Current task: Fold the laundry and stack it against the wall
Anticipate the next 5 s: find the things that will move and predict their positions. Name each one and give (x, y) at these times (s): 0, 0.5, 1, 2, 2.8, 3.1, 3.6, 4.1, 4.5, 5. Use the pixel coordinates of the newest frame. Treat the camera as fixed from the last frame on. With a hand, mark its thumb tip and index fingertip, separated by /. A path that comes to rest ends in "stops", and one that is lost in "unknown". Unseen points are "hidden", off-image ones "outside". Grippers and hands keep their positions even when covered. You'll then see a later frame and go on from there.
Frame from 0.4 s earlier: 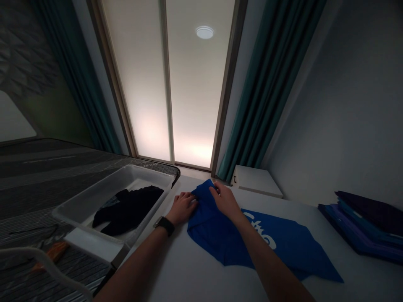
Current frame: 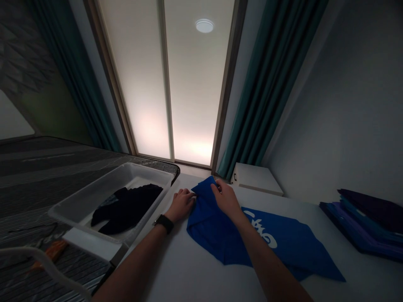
blue printed T-shirt: (258, 233) (256, 235) (255, 235) (255, 236) (253, 234) (251, 235) (247, 234) (239, 230) stops
left hand: (193, 198)/(197, 197) (195, 196)/(196, 192) (195, 195)/(196, 193) (200, 204)/(203, 194) (207, 213)/(206, 199) (215, 218)/(215, 201) (225, 231)/(224, 211) (217, 226)/(218, 208) (228, 239)/(229, 215) (228, 243)/(230, 217)
right hand: (212, 184)/(212, 189) (186, 233)/(183, 227) (186, 238)/(182, 221) (209, 211)/(210, 198) (212, 210)/(215, 197) (222, 216)/(224, 201) (236, 226)/(240, 210) (245, 226)/(247, 212) (246, 224)/(246, 210) unknown

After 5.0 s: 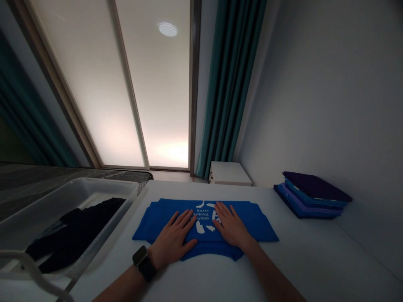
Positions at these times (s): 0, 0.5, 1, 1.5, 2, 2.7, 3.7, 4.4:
blue printed T-shirt: (205, 226) (206, 226) (206, 225) (206, 226) (202, 225) (197, 224) (194, 222) (194, 222)
left hand: (196, 241)/(198, 216) (194, 242)/(198, 215) (195, 239)/(198, 215) (206, 236)/(209, 216) (239, 238)/(242, 230) (282, 246)/(278, 243) (239, 190)/(238, 190) (228, 190)/(226, 190)

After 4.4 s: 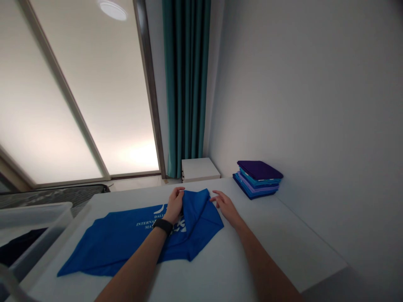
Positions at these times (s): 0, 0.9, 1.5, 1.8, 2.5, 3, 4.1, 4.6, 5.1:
blue printed T-shirt: (148, 233) (152, 235) (153, 235) (154, 234) (154, 234) (160, 232) (171, 230) (170, 231) (168, 232)
left hand: (185, 189)/(185, 189) (222, 233)/(225, 229) (221, 236)/(223, 233) (211, 218)/(214, 209) (205, 212)/(204, 200) (187, 211)/(188, 199) (140, 214)/(139, 204) (133, 213)/(128, 205) (133, 213)/(128, 205)
right hand: (216, 197)/(212, 191) (208, 193)/(207, 192) (209, 194)/(207, 195) (214, 193)/(210, 191) (217, 199)/(212, 193) (199, 210)/(199, 199) (203, 212)/(206, 199) (196, 210)/(200, 198) (179, 212)/(184, 200)

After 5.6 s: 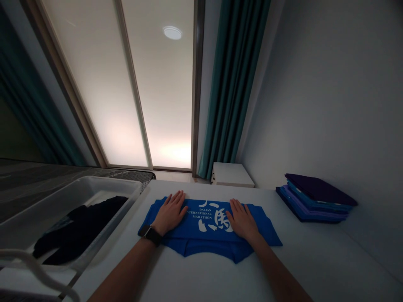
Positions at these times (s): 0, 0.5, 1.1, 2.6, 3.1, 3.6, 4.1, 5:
blue printed T-shirt: (210, 226) (211, 226) (209, 224) (210, 209) (212, 191) (210, 208) stops
left hand: (187, 207)/(186, 195) (176, 206)/(177, 197) (170, 199)/(175, 197) (170, 190)/(172, 189) (166, 191)/(169, 188) (161, 219)/(165, 217) (162, 220)/(165, 217) (156, 221)/(164, 216)
right hand: (226, 211)/(231, 201) (228, 212)/(231, 201) (243, 208)/(242, 200) (255, 196)/(251, 196) (262, 202)/(257, 198) (263, 229)/(256, 223) (264, 230)/(256, 223) (176, 214)/(176, 205)

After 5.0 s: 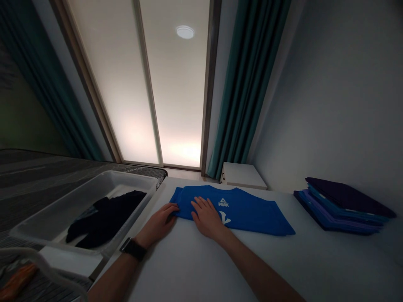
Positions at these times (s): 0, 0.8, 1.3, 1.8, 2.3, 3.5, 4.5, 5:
blue printed T-shirt: (227, 210) (228, 209) (226, 209) (228, 214) (233, 228) (237, 232) stops
left hand: (174, 216)/(181, 212) (176, 214)/(181, 211) (198, 206)/(202, 195) unknown
right hand: (193, 211)/(192, 202) (212, 198)/(214, 191) (232, 204)/(235, 195) (236, 212)/(239, 200) (243, 225)/(245, 210) (187, 203)/(186, 201) (196, 197)/(197, 198) (199, 195)/(198, 196)

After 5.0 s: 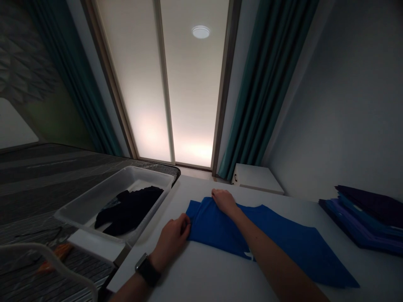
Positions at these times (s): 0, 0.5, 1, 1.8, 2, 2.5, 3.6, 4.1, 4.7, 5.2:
blue printed T-shirt: (257, 235) (258, 235) (258, 235) (255, 235) (254, 235) (250, 233) (240, 232) (239, 230) (233, 229) (228, 228)
left hand: (188, 225)/(189, 226) (191, 226)/(191, 229) (190, 228)/(190, 229) (191, 228)/(190, 230) (190, 227)/(190, 229) (219, 235)/(223, 216) (236, 240)/(236, 219) (234, 239)/(233, 218) (273, 227)/(278, 220) (286, 221)/(284, 220)
right hand: (213, 194)/(213, 196) (201, 197)/(203, 198) (203, 194)/(200, 195) (197, 230)/(195, 212) (202, 226)/(201, 209) (233, 228)/(232, 212) (244, 233)/(242, 217) (261, 236)/(254, 220) (307, 224)/(295, 219) (309, 222)/(299, 218)

